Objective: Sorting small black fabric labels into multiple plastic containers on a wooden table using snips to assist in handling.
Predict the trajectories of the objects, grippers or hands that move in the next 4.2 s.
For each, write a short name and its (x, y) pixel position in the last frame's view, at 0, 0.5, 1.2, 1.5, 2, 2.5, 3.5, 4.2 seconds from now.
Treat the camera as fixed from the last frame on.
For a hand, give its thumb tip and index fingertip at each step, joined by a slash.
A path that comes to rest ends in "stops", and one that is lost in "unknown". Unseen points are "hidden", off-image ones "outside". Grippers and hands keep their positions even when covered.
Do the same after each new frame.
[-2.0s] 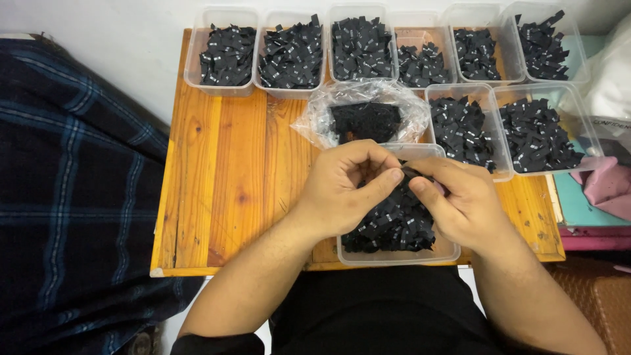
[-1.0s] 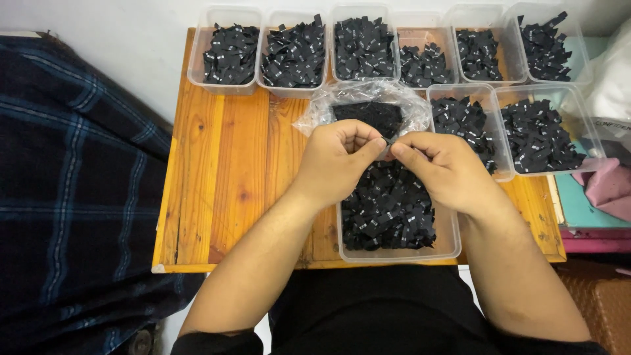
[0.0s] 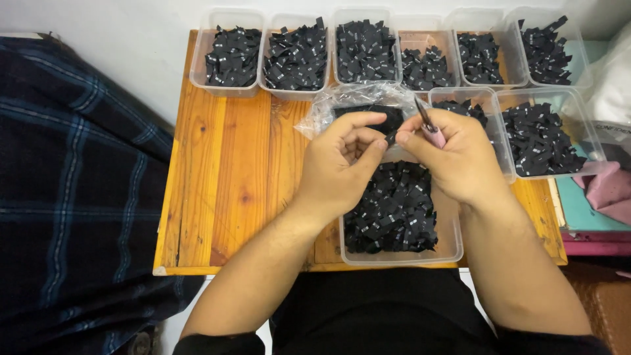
pink-handled thread snips: (429, 125) (445, 112) (565, 145) (561, 148) (504, 247) (482, 249) (486, 265) (481, 220)
small black fabric label: (391, 137) (403, 126) hidden hidden hidden hidden hidden hidden
left hand: (374, 140)/(382, 116) (381, 142)/(379, 116) (373, 139)/(376, 126) (354, 134)/(357, 121) (360, 132)/(362, 116) (365, 79)/(366, 83) (344, 80)/(342, 97) (351, 149)/(369, 165)
right hand: (402, 133)/(403, 130) (413, 121)/(423, 134) (548, 148)/(545, 148) (533, 139)/(547, 160) (479, 225)/(490, 245) (471, 245)/(463, 233) (484, 269)/(474, 247) (476, 224)/(475, 206)

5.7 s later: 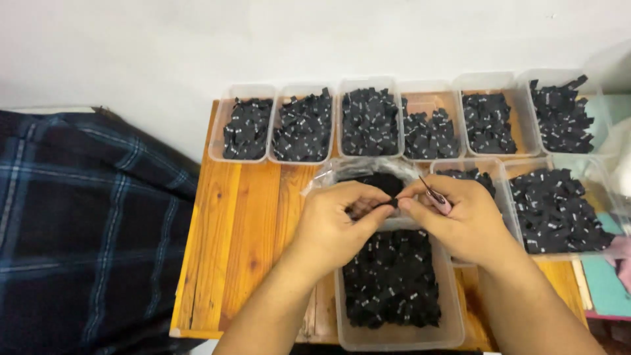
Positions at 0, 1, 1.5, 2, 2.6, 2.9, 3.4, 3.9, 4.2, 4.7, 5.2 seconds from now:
pink-handled thread snips: (436, 197) (424, 198) (397, 204) (396, 207) (395, 207) (401, 204) (437, 212) (434, 211) (437, 209) (434, 203) (413, 203)
small black fabric label: (393, 202) (388, 191) (382, 192) (383, 195) (383, 196) (384, 192) (398, 208) (392, 206) (398, 206) (398, 201) (385, 194)
left hand: (386, 211)/(386, 199) (382, 194)/(386, 192) (377, 195)/(380, 190) (380, 198)/(382, 194) (380, 198)/(380, 195) (379, 196)/(381, 188) (393, 210)/(389, 178) (390, 209)/(382, 179) (393, 207)/(387, 186) (384, 205)/(391, 188) (377, 195)/(382, 191)
right hand: (402, 201)/(403, 199) (423, 202)/(401, 196) (402, 215)/(394, 214) (402, 216)/(395, 219) (400, 214)/(397, 224) (408, 211)/(397, 216) (408, 210)/(407, 210) (407, 210)/(404, 206) (408, 208)/(409, 210) (406, 204)/(405, 206) (416, 211)/(403, 195)

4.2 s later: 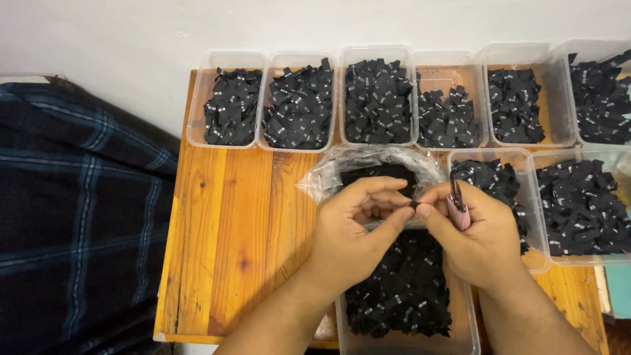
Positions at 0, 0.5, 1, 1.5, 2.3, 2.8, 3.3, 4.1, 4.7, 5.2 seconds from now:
pink-handled thread snips: (457, 207) (455, 201) (430, 200) (423, 212) (422, 210) (425, 205) (464, 212) (467, 122) (461, 149) (481, 220)
small black fabric label: (414, 205) (412, 197) (400, 193) (393, 194) (394, 193) (397, 191) (417, 205) (435, 116) hidden hidden
left hand: (410, 210)/(404, 184) (400, 208)/(409, 187) (391, 194)/(397, 190) (385, 193)/(390, 192) (389, 195)/(392, 192) (388, 194)/(395, 186) (410, 215)/(409, 188) (405, 243)/(432, 235) (385, 232)/(402, 237) (379, 216)/(391, 215)
right hand: (423, 204)/(424, 207) (421, 201)/(420, 203) (436, 212)/(418, 190) (418, 217)/(413, 197) (418, 216)/(412, 198) (428, 213)/(424, 193) (433, 206)/(432, 210) (433, 114)/(432, 134) (443, 148)/(429, 141) (437, 217)/(443, 194)

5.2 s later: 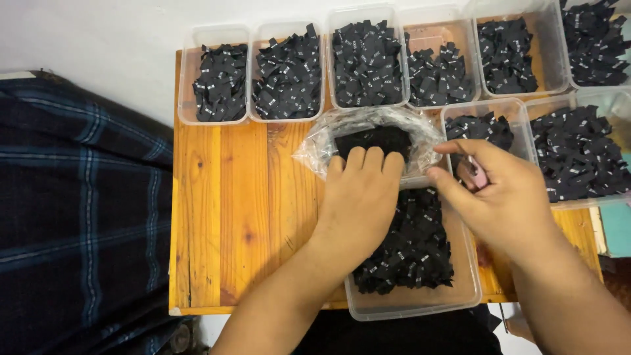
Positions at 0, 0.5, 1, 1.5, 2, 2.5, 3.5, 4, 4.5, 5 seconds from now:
pink-handled thread snips: (475, 172) (428, 166) (418, 162) (421, 161) (417, 156) (418, 159) (436, 177) (439, 161) (449, 141) (435, 157)
small black fabric label: hidden hidden hidden hidden hidden hidden (400, 182) (394, 164) (395, 149) (381, 143)
left hand: (375, 177)/(386, 175) (398, 198)/(389, 179) (403, 193)/(392, 181) (393, 184)/(392, 191) (384, 193)/(389, 194) (371, 186)/(385, 191) (397, 184)/(395, 182) (388, 163)/(388, 160) (391, 158)/(388, 149) (381, 150)/(379, 145)
right hand: (432, 173)/(437, 150) (419, 200)/(420, 144) (422, 196)/(422, 141) (420, 194)/(422, 140) (414, 196)/(423, 132) (411, 196)/(418, 136) (406, 187)/(407, 176) (402, 162)/(405, 167) (402, 150)/(405, 151) (438, 159)/(414, 156)

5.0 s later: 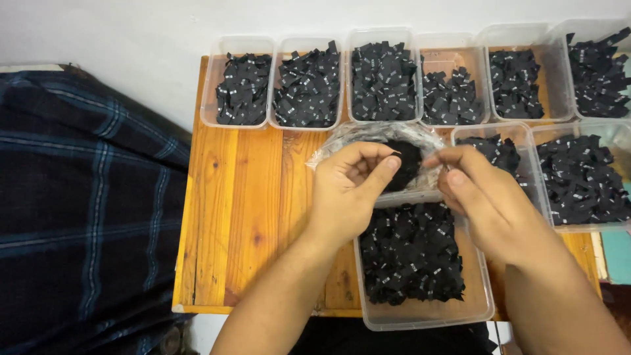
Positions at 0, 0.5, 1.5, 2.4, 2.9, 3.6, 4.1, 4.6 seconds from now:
pink-handled thread snips: (449, 173) (438, 186) (439, 189) (446, 183) (452, 175) (443, 159) (444, 155) (437, 162)
small black fabric label: (398, 156) (409, 166) (413, 170) (413, 168) (413, 173) (412, 161) (402, 160) (403, 161)
left hand: (397, 162)/(396, 158) (405, 171)/(406, 167) (407, 175)/(409, 170) (405, 171)/(407, 165) (410, 168)/(410, 164) (393, 161)/(398, 150) (397, 166)/(400, 148) (390, 164)/(398, 157)
right hand: (452, 174)/(427, 171) (434, 195)/(433, 168) (433, 196)/(429, 176) (444, 184)/(438, 169) (423, 176)/(421, 175) (421, 161)/(420, 167) (415, 162)/(416, 163) (418, 162)/(453, 181)

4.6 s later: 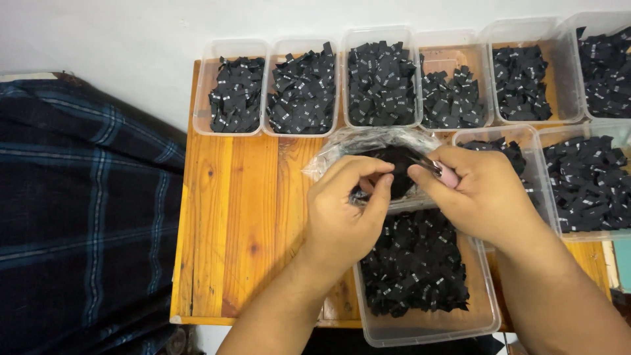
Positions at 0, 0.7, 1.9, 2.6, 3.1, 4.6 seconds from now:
pink-handled thread snips: (437, 170) (443, 171) (437, 171) (448, 175) (448, 168) (434, 182)
small black fabric label: (400, 171) (405, 175) (301, 124) hidden hidden hidden
left hand: (386, 175)/(395, 168) (400, 181)/(397, 174) (298, 133)/(307, 108) (385, 213)/(399, 207) (389, 199)/(399, 210) (383, 186)/(389, 182)
right hand: (417, 170)/(454, 190) (412, 178)/(410, 185) (421, 173)/(415, 159) (439, 176)/(422, 142) (434, 167)/(428, 145) (415, 198)/(406, 161)

